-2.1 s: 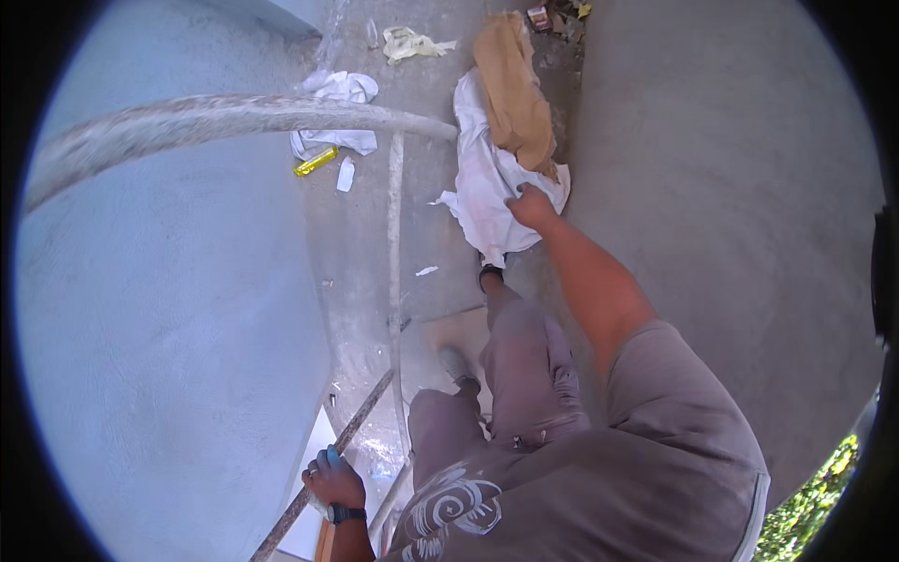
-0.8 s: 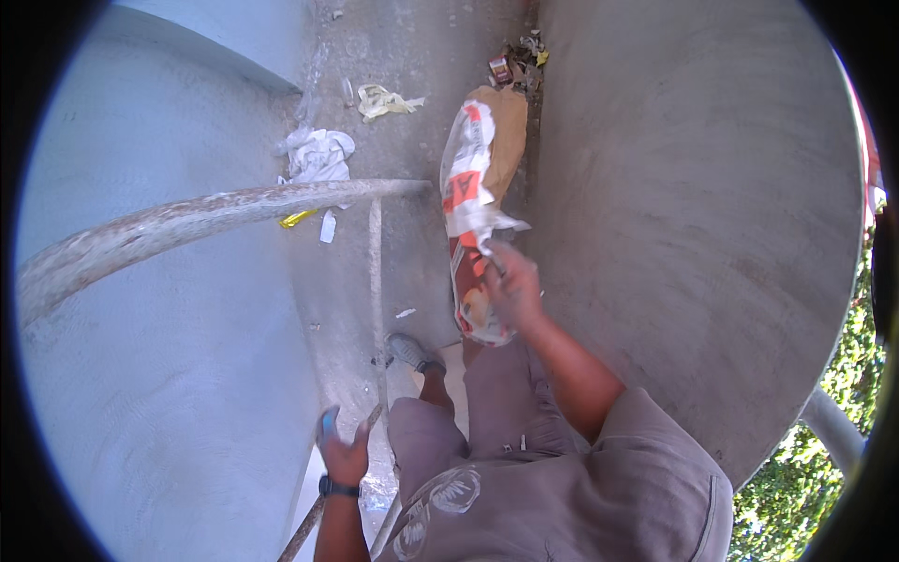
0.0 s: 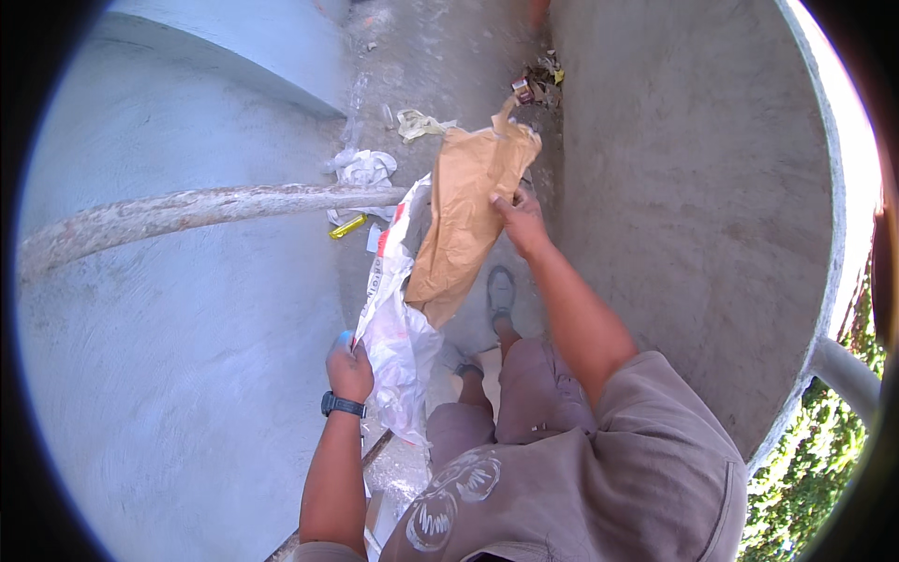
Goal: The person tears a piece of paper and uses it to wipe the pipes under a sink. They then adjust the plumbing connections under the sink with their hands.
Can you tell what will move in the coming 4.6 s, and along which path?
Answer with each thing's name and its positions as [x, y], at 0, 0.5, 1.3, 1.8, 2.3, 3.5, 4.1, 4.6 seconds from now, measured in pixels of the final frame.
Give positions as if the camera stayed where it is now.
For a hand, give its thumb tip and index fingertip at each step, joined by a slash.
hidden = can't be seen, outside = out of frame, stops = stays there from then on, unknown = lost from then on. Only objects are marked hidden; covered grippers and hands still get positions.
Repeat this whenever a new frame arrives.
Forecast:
torn white paper sack with brown lining: [398, 309] [475, 203] [390, 309] [397, 323] [371, 295] [435, 275] [444, 296] [467, 298]
piece of brown paper: [468, 204] [370, 167] [383, 189] [392, 194] [513, 160] [490, 66] [544, 96] [564, 150]
left hand: [360, 343]/[356, 338] [353, 298]/[334, 263] [303, 336]/[314, 310] [337, 349]/[333, 330] [274, 364]/[281, 356] [383, 254]/[375, 230] [425, 263]/[401, 228] [444, 282]/[433, 274]
right hand: [491, 198]/[495, 189] [403, 294]/[389, 249] [429, 270]/[420, 244] [419, 291]/[382, 268] [588, 150]/[578, 139] [723, 161]/[700, 8] [463, 220]/[463, 206] [503, 276]/[506, 266]

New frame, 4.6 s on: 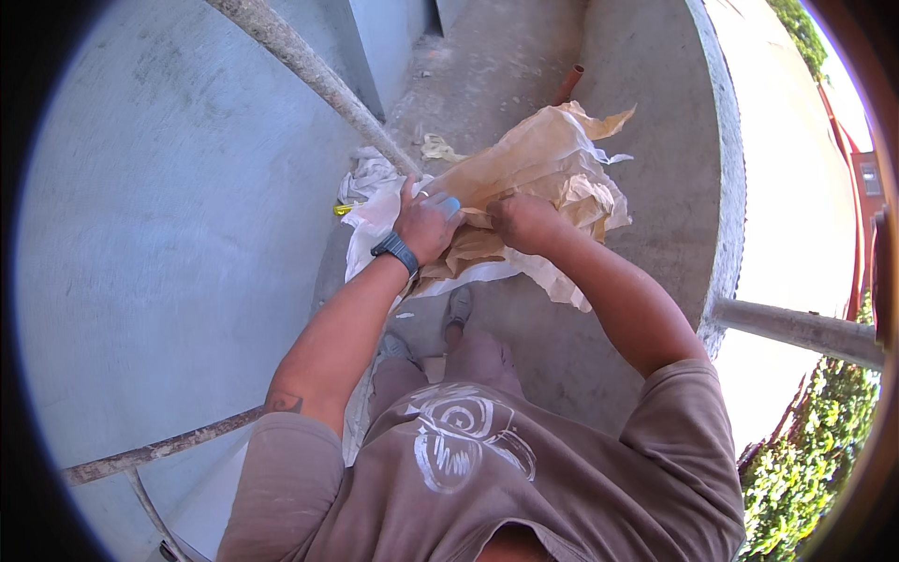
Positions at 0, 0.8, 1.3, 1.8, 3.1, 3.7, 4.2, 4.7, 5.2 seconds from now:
torn white paper sack with brown lining: [457, 253] [450, 246] [440, 203] [425, 212] [417, 223] [416, 219] [413, 220] [414, 233] [408, 224]
piece of brown paper: [548, 183] [540, 215] [491, 247] [485, 244] [498, 278] [488, 263] [494, 256] [508, 192] [513, 194]
left hand: [459, 215]/[450, 213] [449, 235]/[441, 233] [435, 255]/[431, 244] [446, 258]/[437, 247] [483, 260]/[477, 256] [464, 243]/[465, 247] [448, 269]/[442, 273] [405, 281]/[382, 263] [454, 213]/[451, 212]
right hand: [497, 222]/[498, 221] [610, 154]/[595, 127] [517, 305]/[515, 295] [506, 245]/[506, 256] [487, 224]/[490, 237] [472, 261]/[479, 231] [499, 219]/[499, 213] [528, 162]/[532, 166] [547, 159]/[546, 131]

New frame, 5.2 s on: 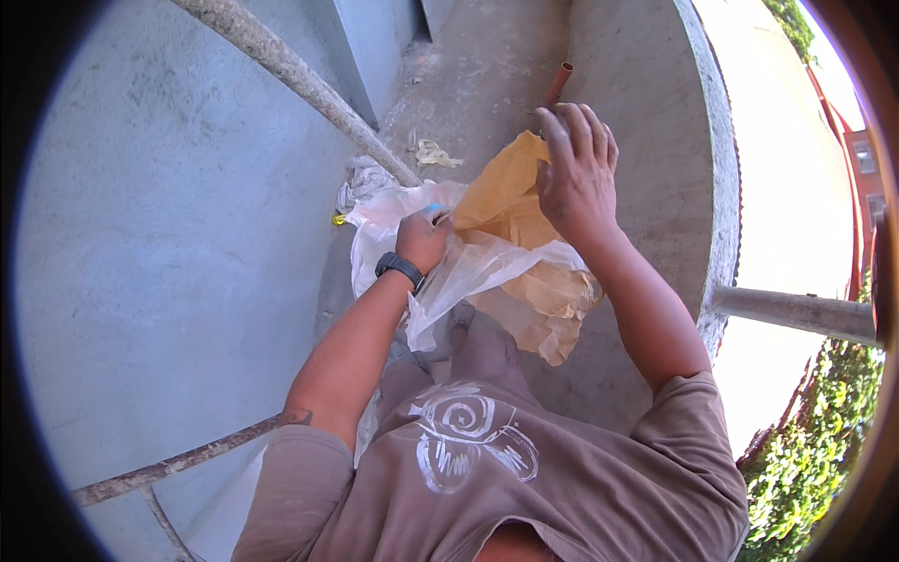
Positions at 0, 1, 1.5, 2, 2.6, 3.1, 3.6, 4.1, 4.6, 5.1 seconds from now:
torn white paper sack with brown lining: [407, 232] [370, 237] [367, 231] [355, 233] [416, 202] [430, 212] [445, 216] [455, 255] [443, 223] [425, 212]
piece of brown paper: [508, 197] [508, 255] [500, 260] [494, 253] [498, 255] [502, 235] [507, 196] [492, 178] [536, 164] [628, 129]
left hand: [452, 218]/[449, 217] [444, 221]/[452, 226] [448, 228]/[449, 225] [442, 227]/[436, 225] [454, 231]/[438, 232] [433, 236]/[423, 242] [443, 270]/[411, 250] [490, 234]/[458, 187] [435, 242]/[427, 236] [397, 207]/[390, 197]
right hand: [540, 162]/[538, 134] [457, 227]/[471, 229] [458, 221]/[465, 223] [468, 200]/[478, 198] [459, 234]/[466, 227] [492, 198]/[501, 200] [527, 186]/[530, 178] [504, 177]/[505, 163] [568, 152]/[564, 138] [663, 129]/[660, 129]

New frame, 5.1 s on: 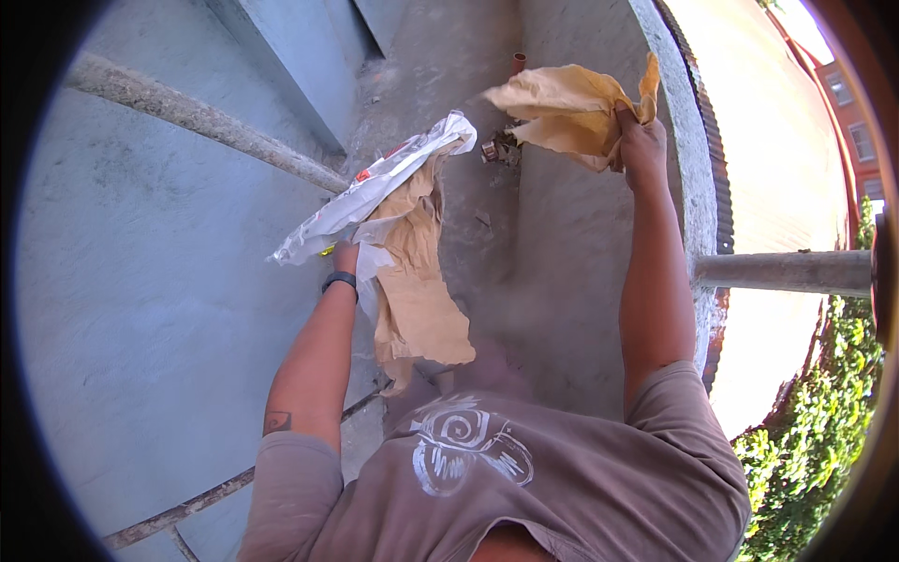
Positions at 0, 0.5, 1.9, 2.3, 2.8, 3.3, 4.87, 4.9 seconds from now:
piece of brown paper: [576, 112] [452, 213] [345, 550] outside outside outside [223, 538] [221, 539]
left hand: [370, 232]/[362, 223] [379, 218]/[405, 182] outside/[362, 558] outside outside outside [225, 551]/[222, 547] [222, 552]/[219, 548]
right hand: [611, 105]/[610, 105] [499, 171]/[495, 173] [315, 519]/[304, 512] outside outside outside [158, 528]/[159, 511] [148, 535]/[148, 520]

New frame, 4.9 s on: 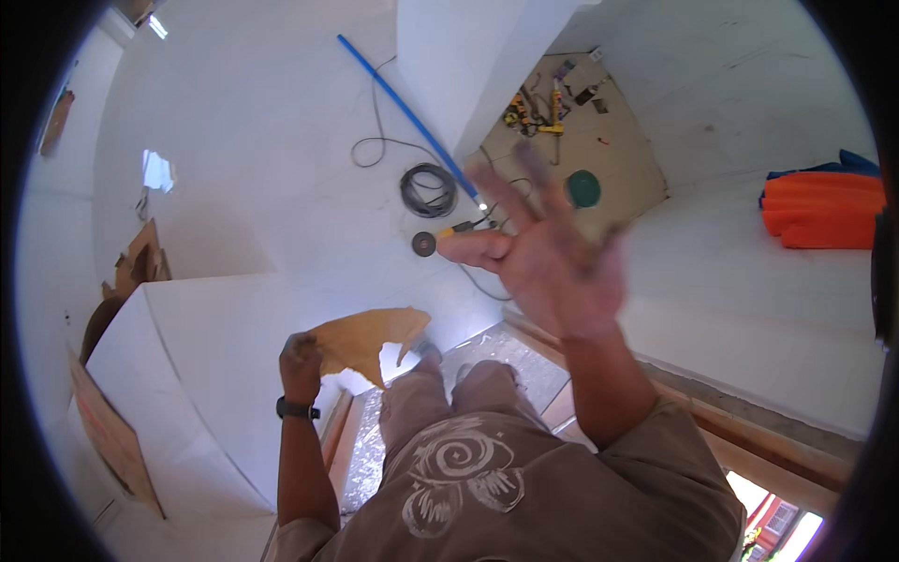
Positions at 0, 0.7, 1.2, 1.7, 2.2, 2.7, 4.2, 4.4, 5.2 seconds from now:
piece of brown paper: [368, 339] [337, 281] [357, 225] [344, 238] [330, 252] [317, 267] [313, 257] [317, 276] [316, 291]
left hand: [319, 353]/[316, 340] [288, 299]/[284, 288] [292, 247]/[287, 235] [264, 256]/[261, 241] [271, 254]/[267, 239] [270, 251]/[265, 235] [261, 275]/[257, 262] [265, 295]/[261, 283] [271, 303]/[268, 293]
right hand: [583, 236]/[518, 192] [795, 204]/[666, 74] [739, 210]/[652, 137] [435, 200]/[387, 139] [71, 308]/[138, 224] unknown

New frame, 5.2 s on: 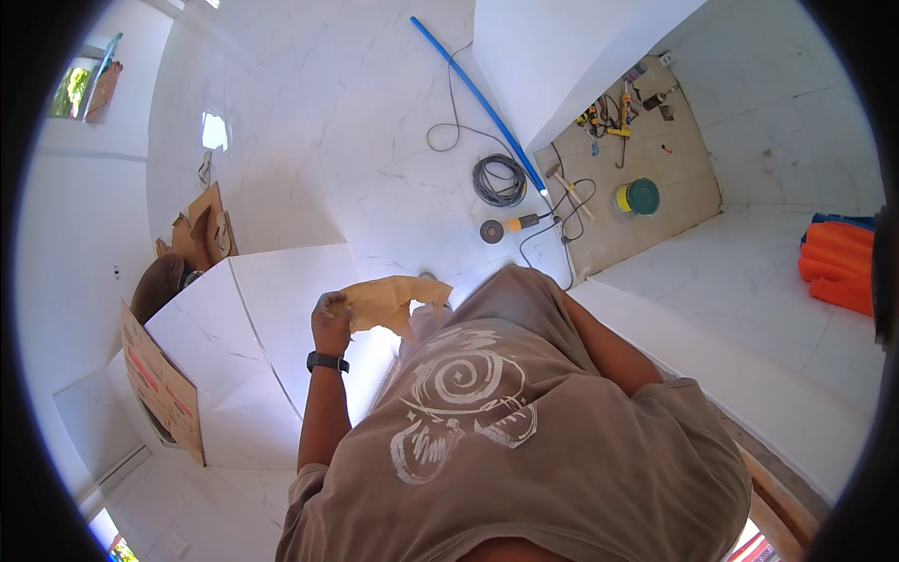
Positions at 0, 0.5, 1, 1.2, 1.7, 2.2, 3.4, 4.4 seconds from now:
piece of brown paper: [388, 301] [368, 301] [385, 307] [380, 305] hidden hidden hidden [407, 321]
left hand: [346, 308]/[343, 298] [344, 311]/[341, 301] [345, 318]/[342, 306] [341, 314]/[338, 302] [341, 306]/[337, 296] [363, 336]/[358, 326] [371, 323]/[365, 320] [366, 326]/[361, 314]

